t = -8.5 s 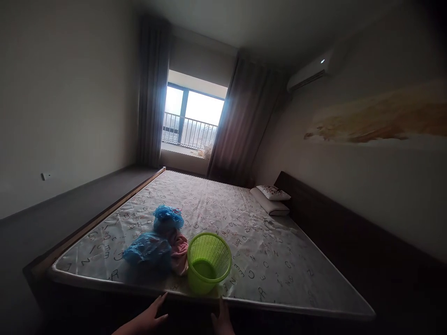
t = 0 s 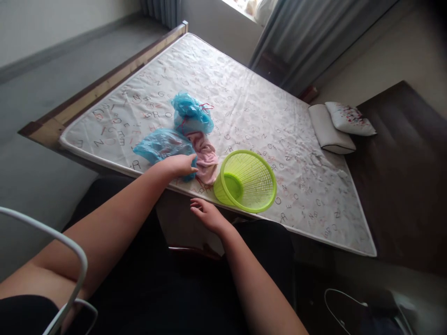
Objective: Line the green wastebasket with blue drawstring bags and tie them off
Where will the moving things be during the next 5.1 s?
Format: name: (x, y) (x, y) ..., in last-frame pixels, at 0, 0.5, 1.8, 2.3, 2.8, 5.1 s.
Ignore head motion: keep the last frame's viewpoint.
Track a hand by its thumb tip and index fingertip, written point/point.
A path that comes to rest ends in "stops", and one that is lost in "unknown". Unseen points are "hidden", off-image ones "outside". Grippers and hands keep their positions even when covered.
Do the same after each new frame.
blue drawstring bag: (165, 148) (162, 148) (183, 170) (180, 166) (178, 174) (178, 174)
left hand: (198, 171)/(196, 159) (196, 168)/(190, 163) (197, 142)/(199, 138) (213, 169)/(210, 167) (205, 161)/(205, 159) (208, 169)/(207, 165)
right hand: (190, 209)/(188, 201) (185, 204)/(184, 197) (202, 175)/(201, 180) (209, 174)/(206, 167) (200, 177)/(202, 170) (221, 177)/(220, 178)

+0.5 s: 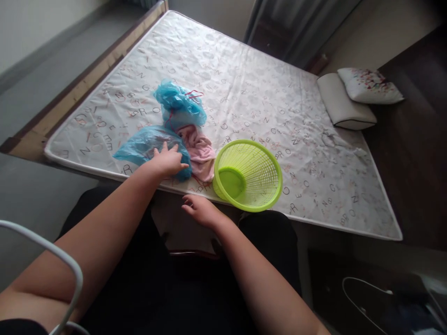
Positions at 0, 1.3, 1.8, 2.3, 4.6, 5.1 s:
blue drawstring bag: (152, 149) (176, 170) (171, 167) (172, 176) (171, 176) (172, 180)
left hand: (189, 166)/(184, 162) (184, 139)/(186, 133) (205, 167)/(203, 165) (196, 159)/(197, 156) (200, 167)/(199, 163) (204, 170)/(200, 170)
right hand: (181, 207)/(179, 200) (196, 175)/(196, 180) (202, 173)/(199, 165) (194, 177)/(196, 169) (218, 174)/(217, 175) (208, 169)/(209, 172)

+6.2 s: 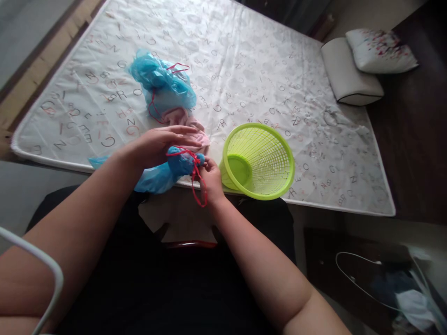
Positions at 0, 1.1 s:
left hand: (192, 143)/(199, 135) (195, 160)/(194, 159)

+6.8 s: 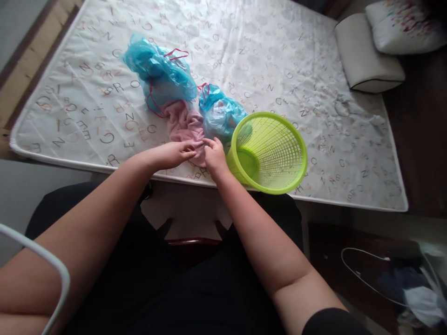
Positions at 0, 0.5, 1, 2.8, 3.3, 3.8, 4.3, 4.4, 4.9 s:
blue drawstring bag: (222, 115) (218, 119) (201, 121) (209, 134) (203, 134) (196, 135) (201, 145) (199, 148) (191, 158)
left hand: (197, 155)/(200, 154) (193, 129)/(201, 144) (176, 118)/(175, 122) unknown
right hand: (205, 148)/(201, 142) (193, 148)/(186, 135) (196, 146)/(207, 127) (213, 134)/(192, 140) (193, 153)/(191, 150) (210, 128)/(196, 135) (202, 146)/(201, 148) (198, 149)/(198, 152) (203, 139)/(200, 143)

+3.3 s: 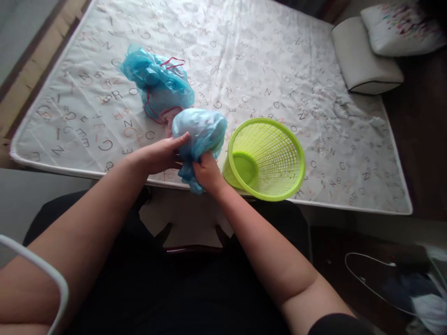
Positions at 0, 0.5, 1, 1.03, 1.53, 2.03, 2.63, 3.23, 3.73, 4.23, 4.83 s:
blue drawstring bag: (200, 140) (194, 142) (198, 151) (196, 154) (188, 164) (190, 158) (206, 134) (208, 134) (211, 130) (211, 138) (208, 136)
blue drawstring bag: (159, 82) (159, 82) (159, 82) (159, 82) (159, 82) (159, 82) (159, 82) (164, 82) (163, 79) (143, 92) (107, 137)
white and orange plastic-wrapped bundle: hidden hidden hidden hidden (213, 124) (231, 112) stops
left hand: (192, 137)/(193, 145) (187, 156)/(188, 155) (191, 126)/(192, 136) (194, 131)/(195, 139) (188, 142)/(187, 141) (191, 129)/(190, 129) (194, 148)/(195, 144) (166, 120)/(160, 115) (140, 96)/(136, 100) (132, 137)/(144, 150) (158, 137)/(152, 129)
right hand: (191, 160)/(188, 156) (206, 135)/(193, 141) (199, 153)/(198, 154) (195, 155)/(196, 159) (200, 145)/(197, 149) (191, 153)/(204, 132) (187, 161)/(197, 143) (188, 166)/(188, 151) (191, 163)/(186, 153) (183, 162)/(176, 145) (178, 160)/(175, 149)

